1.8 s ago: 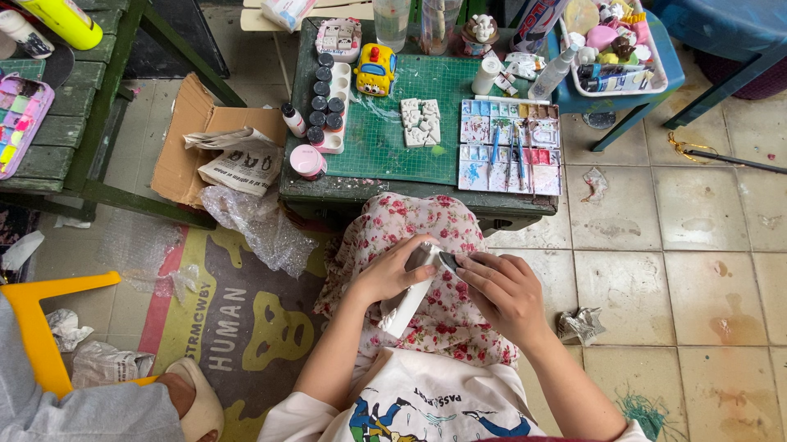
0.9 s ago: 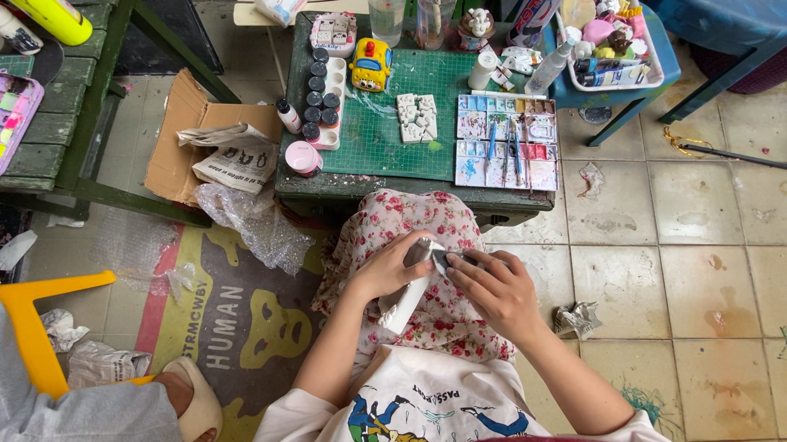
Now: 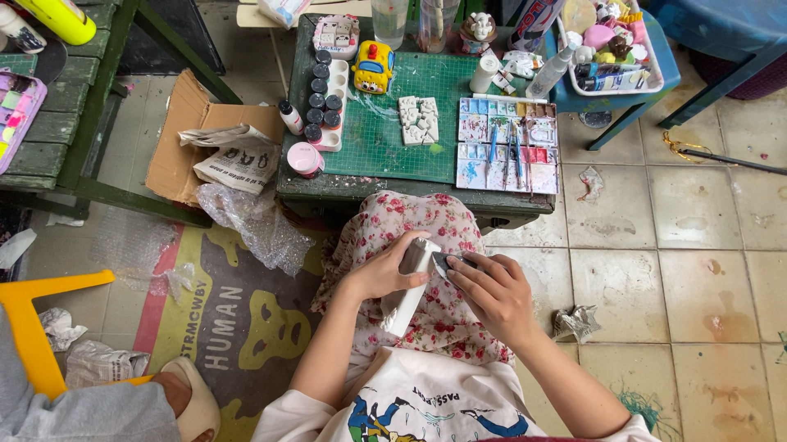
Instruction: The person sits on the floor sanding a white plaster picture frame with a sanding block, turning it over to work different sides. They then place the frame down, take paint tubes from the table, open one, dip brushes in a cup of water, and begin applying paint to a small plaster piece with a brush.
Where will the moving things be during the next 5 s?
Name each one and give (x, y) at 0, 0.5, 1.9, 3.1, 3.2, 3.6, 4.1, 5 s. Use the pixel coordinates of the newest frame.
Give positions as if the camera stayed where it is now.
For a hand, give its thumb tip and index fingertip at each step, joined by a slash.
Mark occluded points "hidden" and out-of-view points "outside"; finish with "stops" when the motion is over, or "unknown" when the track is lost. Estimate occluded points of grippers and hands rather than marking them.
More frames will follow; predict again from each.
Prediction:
white plaster picture frame: (409, 289) (410, 290) (411, 290) (412, 290) (411, 289) (411, 290) (410, 290) (392, 290)
gray sandpaper disc: (448, 265) (453, 263) (452, 267) (450, 275) (454, 266) (458, 261) (455, 267) (435, 295)
left hand: (428, 282)/(425, 233) (432, 284)/(428, 235) (432, 282)/(426, 235) (430, 282)/(428, 235) (430, 281)/(427, 235) (430, 282)/(426, 236) (431, 283)/(427, 236) (405, 280)/(416, 232)
right hand: (458, 288)/(452, 272) (464, 289)/(455, 271) (463, 289)/(455, 275) (462, 294)/(454, 282) (463, 292)/(458, 277) (464, 286)/(461, 271) (464, 290)/(458, 275) (429, 312)/(431, 278)

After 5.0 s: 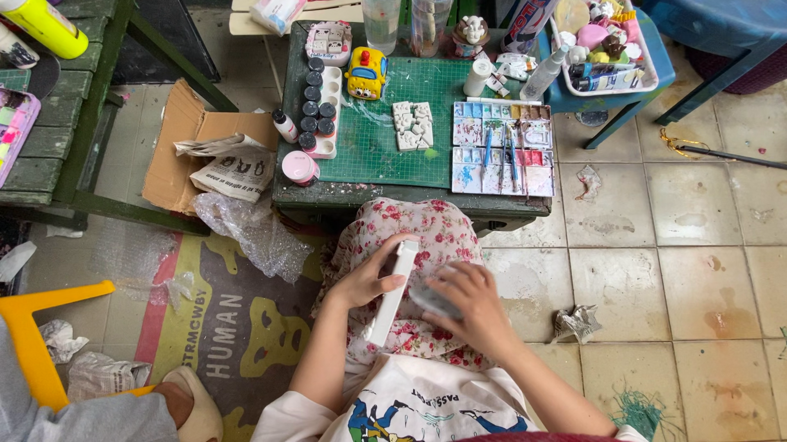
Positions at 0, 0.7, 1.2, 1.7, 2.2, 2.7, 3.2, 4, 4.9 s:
white plaster picture frame: (391, 293) (406, 262) (411, 260) (418, 248) (428, 243) (436, 233) (440, 225) (462, 256) (442, 284)
left hand: (404, 284)/(414, 234) (423, 271)/(412, 199) (428, 270)/(416, 196) (432, 269)/(419, 188) (446, 266)/(428, 182) (452, 258)/(425, 172) (460, 262)/(412, 173) (466, 279)/(466, 219) (448, 280)/(465, 233)
right hand: (429, 315)/(430, 281) (461, 207)/(461, 192) (436, 242)/(450, 209) (454, 237)/(448, 217) (445, 247)/(438, 228) (458, 241)/(458, 227) (466, 259)/(463, 230) (484, 236)/(480, 224) (461, 239)/(447, 223)

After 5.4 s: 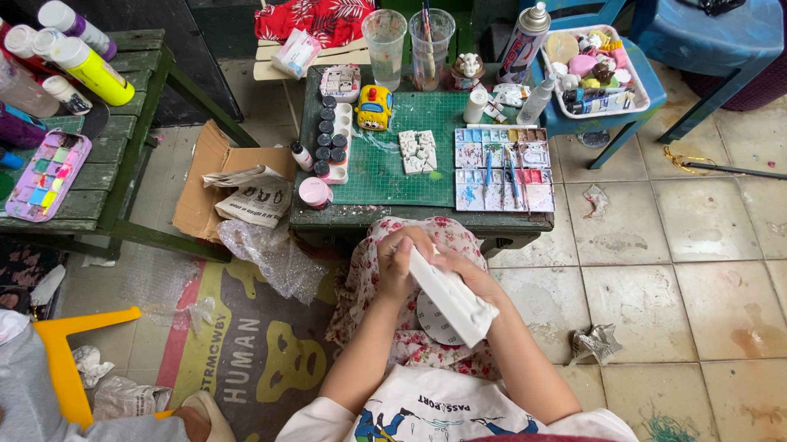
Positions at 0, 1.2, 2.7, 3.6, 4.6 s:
white plaster picture frame: (450, 295) (426, 260) (414, 257) (420, 254) (448, 236)
gray sandpaper disc: (438, 322) (448, 310) (482, 281) (515, 276) (466, 272)
left hand: (406, 239)/(423, 257) (392, 267)/(393, 256) (385, 266)/(382, 256) (416, 266)/(394, 252) (447, 255)/(426, 244)
right hand: (435, 255)/(418, 240) (449, 340)/(452, 282) (476, 315)/(485, 283) (499, 281)/(513, 246) (470, 278)/(470, 259)

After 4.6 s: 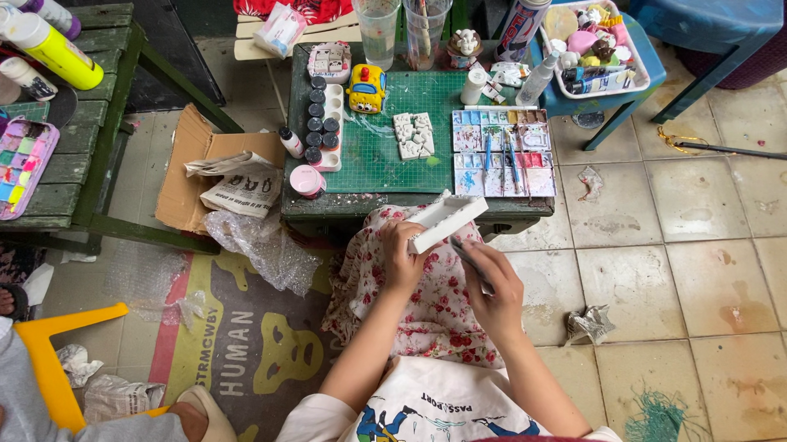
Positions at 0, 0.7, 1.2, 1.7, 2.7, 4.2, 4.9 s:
gray sandpaper disc: (471, 262) (428, 254) (463, 237) (456, 238) (479, 220) (465, 223) (420, 331)
left hand: (444, 241)/(422, 231) (425, 241)/(419, 233) (426, 243)/(417, 234) (423, 242)/(417, 234) (425, 241)/(414, 232) (424, 244)/(412, 235) (413, 241)/(400, 232)
right hand: (469, 264)/(469, 245) (444, 270)/(438, 257) (465, 252)/(461, 241) (463, 257)/(457, 241) (483, 239)/(481, 222) (473, 243)/(468, 230) (428, 322)/(430, 264)

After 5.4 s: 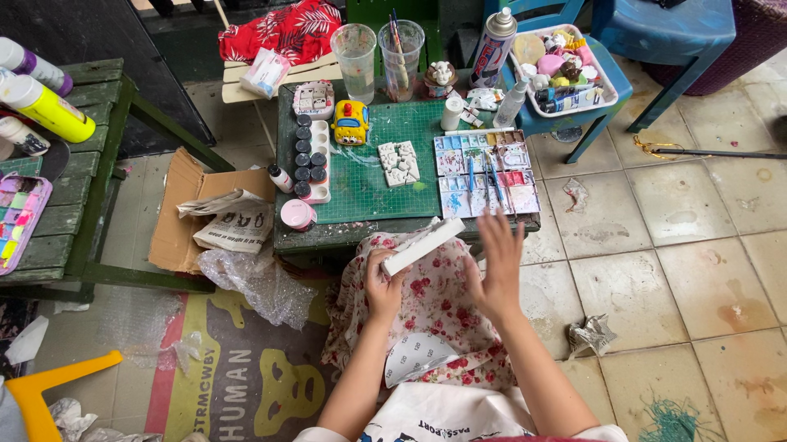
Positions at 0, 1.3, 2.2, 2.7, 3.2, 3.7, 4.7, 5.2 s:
white plaster picture frame: (423, 244) (418, 218) (408, 231) (409, 238) (402, 247) (397, 254) (409, 257) (404, 257)
gray sandpaper disc: (418, 357) (418, 357) (418, 357) (425, 342) (513, 264) (473, 276) (498, 252) (487, 271)
left hand: (410, 266)/(395, 258) (381, 235)/(409, 213) (380, 221)/(389, 214) (377, 221)/(385, 216) (365, 233)/(380, 223) (360, 240)/(377, 230) (375, 244)/(373, 232) (376, 269)/(375, 247)
right hand: (461, 257)/(470, 220) (465, 269)/(486, 217) (435, 334)/(431, 305) (444, 349)/(441, 346) (517, 272)/(517, 257) (468, 282)/(484, 256) (493, 246)/(505, 219) (474, 263)/(480, 238)

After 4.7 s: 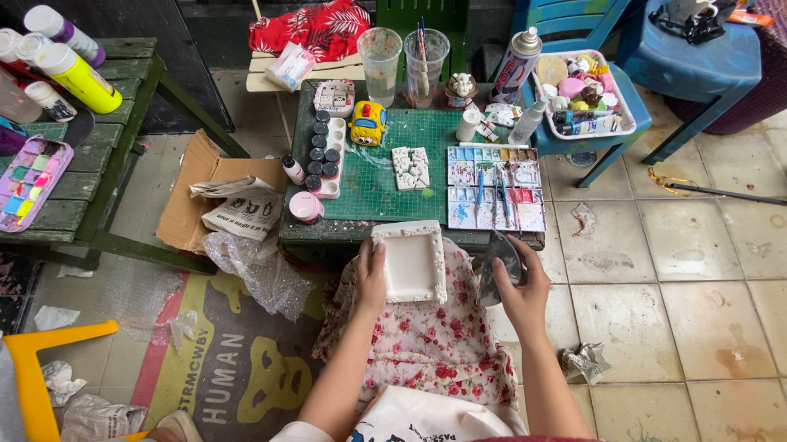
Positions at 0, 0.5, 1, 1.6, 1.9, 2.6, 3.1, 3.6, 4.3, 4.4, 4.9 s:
white plaster picture frame: (409, 263) (405, 263) (432, 242) (415, 260) (412, 266) (420, 252) (422, 257) (426, 258) stops
gray sandpaper disc: (498, 268) (485, 285) (474, 283) (457, 297) (487, 307) (485, 291) (438, 299) (432, 305) (455, 289) (470, 275) (439, 296)
left hand: (378, 246)/(377, 234) (376, 270)/(377, 249) (392, 249)/(408, 219) (369, 246)/(382, 242) (368, 259)/(381, 243) (371, 245)/(391, 228) (372, 251)/(392, 234) (374, 253)/(397, 237) stops
right hand: (495, 261)/(509, 236) (474, 276)/(482, 252) (474, 278)/(484, 251) (453, 298)/(467, 272) (479, 307)/(496, 279) (476, 293)/(482, 279) (441, 308)/(440, 288) (440, 314)/(437, 293) (459, 299)/(454, 279) (467, 294)/(465, 275) (456, 305)/(450, 283)

